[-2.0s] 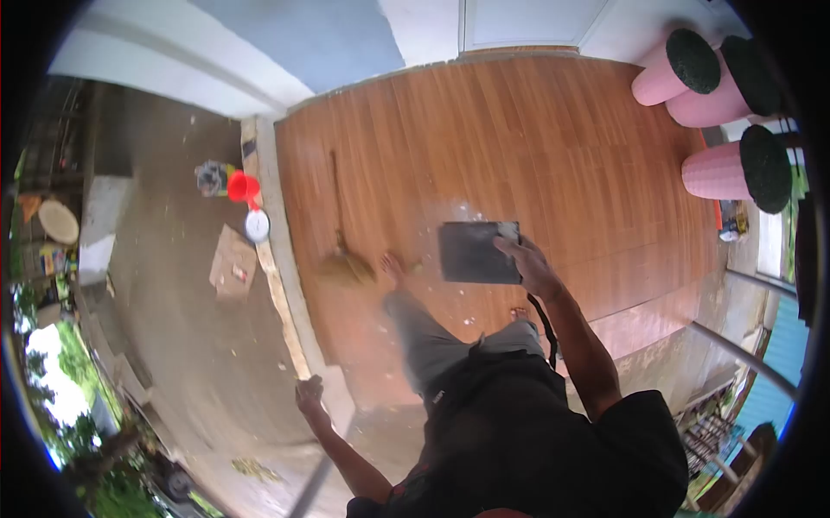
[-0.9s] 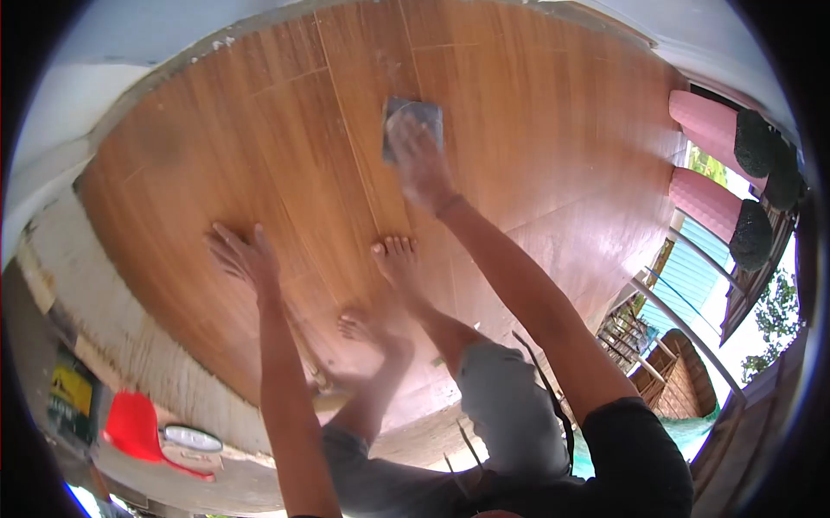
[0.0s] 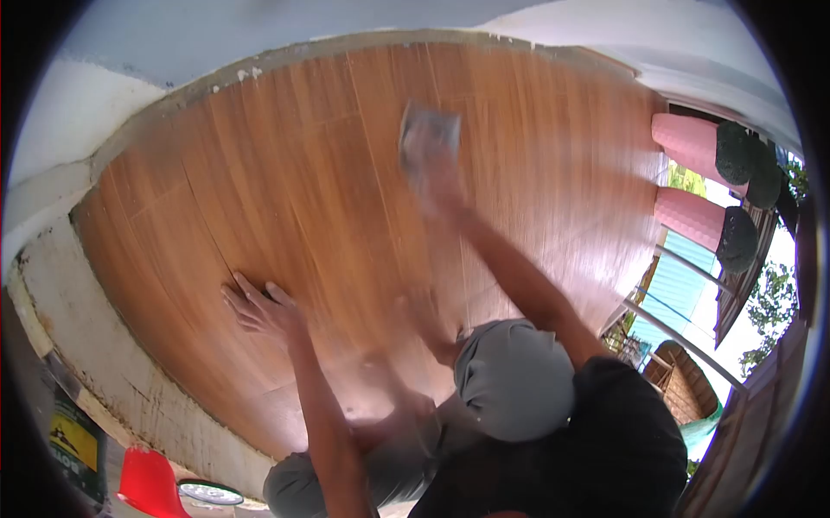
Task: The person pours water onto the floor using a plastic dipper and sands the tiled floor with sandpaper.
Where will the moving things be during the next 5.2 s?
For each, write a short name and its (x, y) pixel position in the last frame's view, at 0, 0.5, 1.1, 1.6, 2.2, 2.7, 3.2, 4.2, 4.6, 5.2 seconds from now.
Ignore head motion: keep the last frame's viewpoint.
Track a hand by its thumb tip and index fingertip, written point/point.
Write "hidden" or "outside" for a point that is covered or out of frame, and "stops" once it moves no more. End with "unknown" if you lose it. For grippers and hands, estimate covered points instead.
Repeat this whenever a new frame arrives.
large folded gray sandpaper sheet: (429, 140) (435, 84) (403, 180) hidden hidden (497, 233) (497, 233) (456, 106) (438, 123) (452, 133)
red plastic dipper: (149, 483) (149, 483) (149, 483) (149, 483) (147, 491) (193, 311) (301, 148) (156, 300) stops
left hand: (267, 282)/(236, 275) (270, 278)/(237, 272) (264, 286)/(234, 278) outside/(233, 513) outside/(185, 497) (248, 390)/(266, 378) (319, 225)/(329, 239) (182, 339)/(159, 338) (287, 266)/(235, 237) (289, 271)/(234, 238)
right hand: (409, 162)/(413, 132) (413, 124)/(415, 91) (380, 207)/(373, 181) (428, 184)/(429, 160) (427, 189)/(432, 175) (216, 355)/(205, 345) (388, 106)/(366, 104) (421, 136)/(404, 98) (412, 137)/(396, 105) (427, 145)/(413, 115)

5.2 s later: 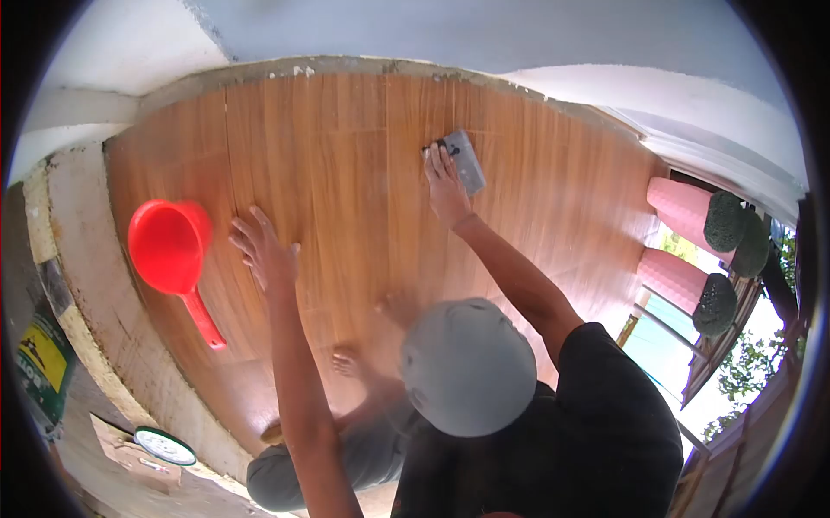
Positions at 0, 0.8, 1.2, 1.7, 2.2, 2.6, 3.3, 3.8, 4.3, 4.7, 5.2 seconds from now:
large folded gray sandpaper sheet: (458, 162) (443, 106) (416, 133) (421, 122) (426, 108) (408, 116) (430, 101) (434, 102) (450, 125) (474, 116) (462, 160)
right hand: (435, 169)/(429, 140) (411, 119)/(407, 90) (391, 140)/(389, 111) (391, 118)/(386, 90) (394, 116)/(397, 88) (388, 129)/(383, 99) (403, 108)/(401, 82) (410, 113)/(408, 82) (431, 141)/(425, 112) (454, 116)/(454, 91) (436, 170)/(434, 144)

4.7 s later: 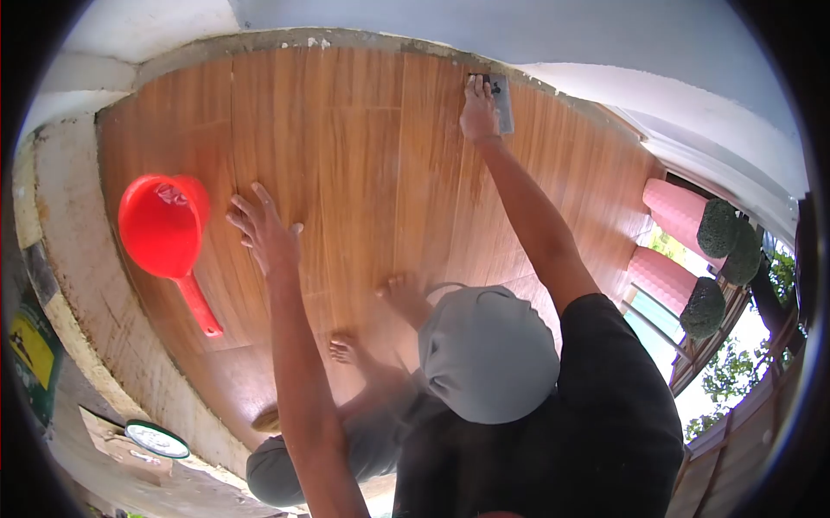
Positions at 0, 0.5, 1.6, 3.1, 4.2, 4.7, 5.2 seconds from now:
large folded gray sandpaper sheet: (493, 104) (476, 146) (453, 88) (457, 93) (475, 164) (481, 132) (484, 120)
right hand: (468, 101)/(470, 77) (447, 155)/(447, 128) (421, 107)/(417, 77) (421, 98)/(426, 71) (453, 172)/(450, 142) (459, 151)/(452, 118) (467, 140)/(461, 108)

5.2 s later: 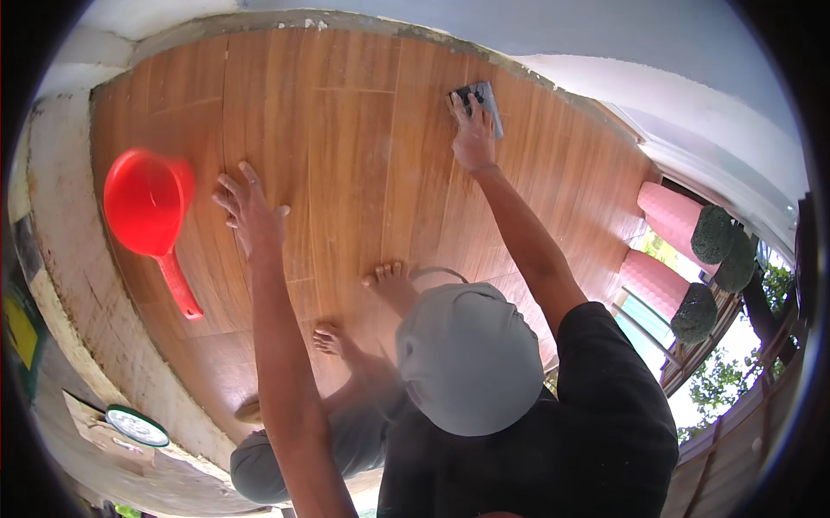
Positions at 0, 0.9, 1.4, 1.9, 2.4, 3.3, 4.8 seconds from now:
large folded gray sandpaper sheet: (480, 109) (466, 176) (471, 151) (477, 149) (481, 156) (455, 149) (353, 171)
right hand: (462, 129)/(457, 96) (453, 190)/(444, 163) (447, 161)/(448, 135) (452, 161)/(450, 133) (456, 166)/(454, 141) (433, 160)/(430, 130) (471, 243)/(475, 209)

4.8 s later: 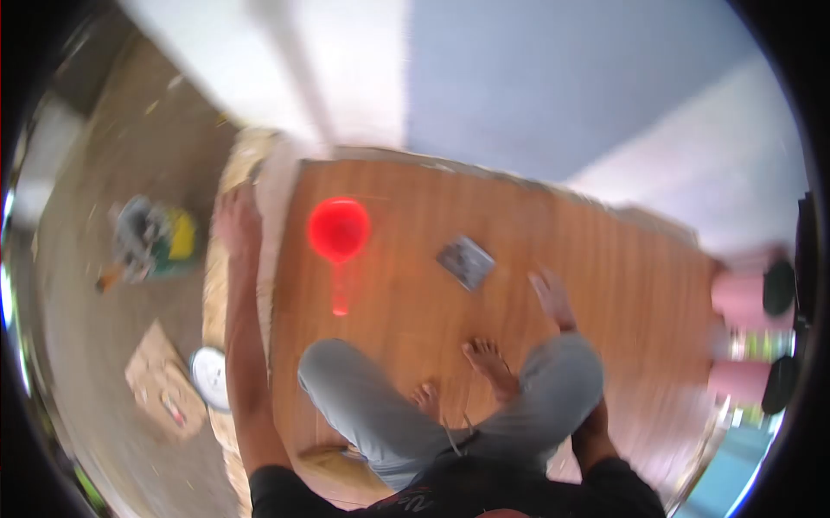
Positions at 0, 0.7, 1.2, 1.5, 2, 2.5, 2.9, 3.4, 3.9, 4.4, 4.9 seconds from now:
small worn dark sandpaper piece: (239, 196) (526, 270) (516, 235) (524, 229) (517, 247) (541, 250) (525, 250) (523, 247) (522, 246) (523, 247) (500, 217)
left hand: (245, 195)/(248, 184) (501, 240)/(510, 218) (449, 252)/(448, 232) (448, 257)/(446, 233) (422, 264)/(422, 238) (421, 280)/(410, 260) (431, 285)/(420, 268) (423, 288)/(411, 270) (423, 287)/(409, 271) (420, 292)/(409, 273) (429, 302)/(416, 282)
right hand: (532, 278)/(534, 262) (521, 280)/(524, 268) (513, 244)/(517, 239) (520, 241)/(521, 237) (520, 255)/(519, 245) (543, 246)/(540, 244) (534, 246)/(535, 246) (525, 252)/(523, 240) (526, 255)/(523, 246) (524, 251)/(522, 239) (499, 230)/(495, 220)

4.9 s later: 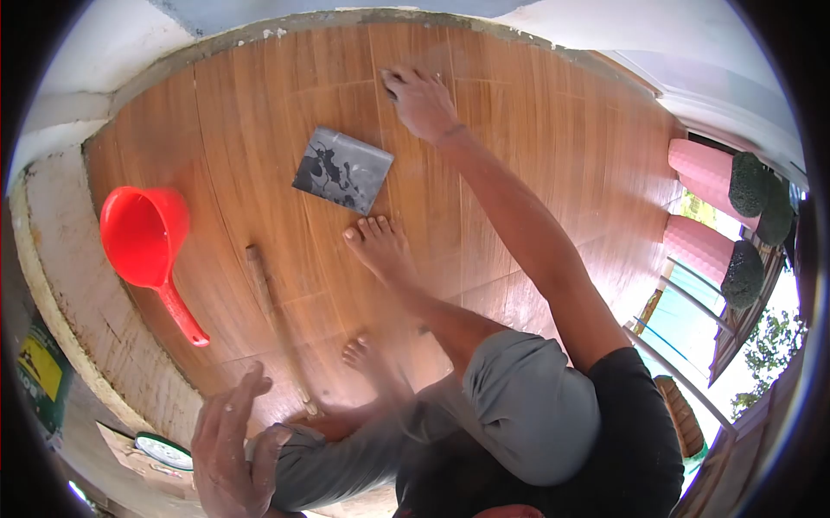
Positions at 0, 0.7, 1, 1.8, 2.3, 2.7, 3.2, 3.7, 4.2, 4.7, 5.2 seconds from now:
large folded gray sandpaper sheet: (342, 170) (342, 170) (342, 170) (332, 99) (353, 112) (362, 77) (344, 108) (357, 64) (362, 78) (350, 103) (361, 58)
small worn dark sandpaper piece: (392, 85) (309, 55) (376, 57) (352, 120) stops
left hand: (285, 432)/(246, 365) (225, 435)/(189, 389) (221, 434)/(185, 391) (162, 290)/(148, 291) stops
right hand: (393, 106)/(384, 90) (327, 65)/(314, 56) (389, 74)/(381, 46) (327, 127)/(320, 80) (321, 117)/(302, 87) (331, 94)/(306, 66) (315, 115)/(291, 87) (325, 73)/(314, 43) (331, 93)/(317, 62) (315, 93)/(295, 66) (327, 66)/(313, 37)

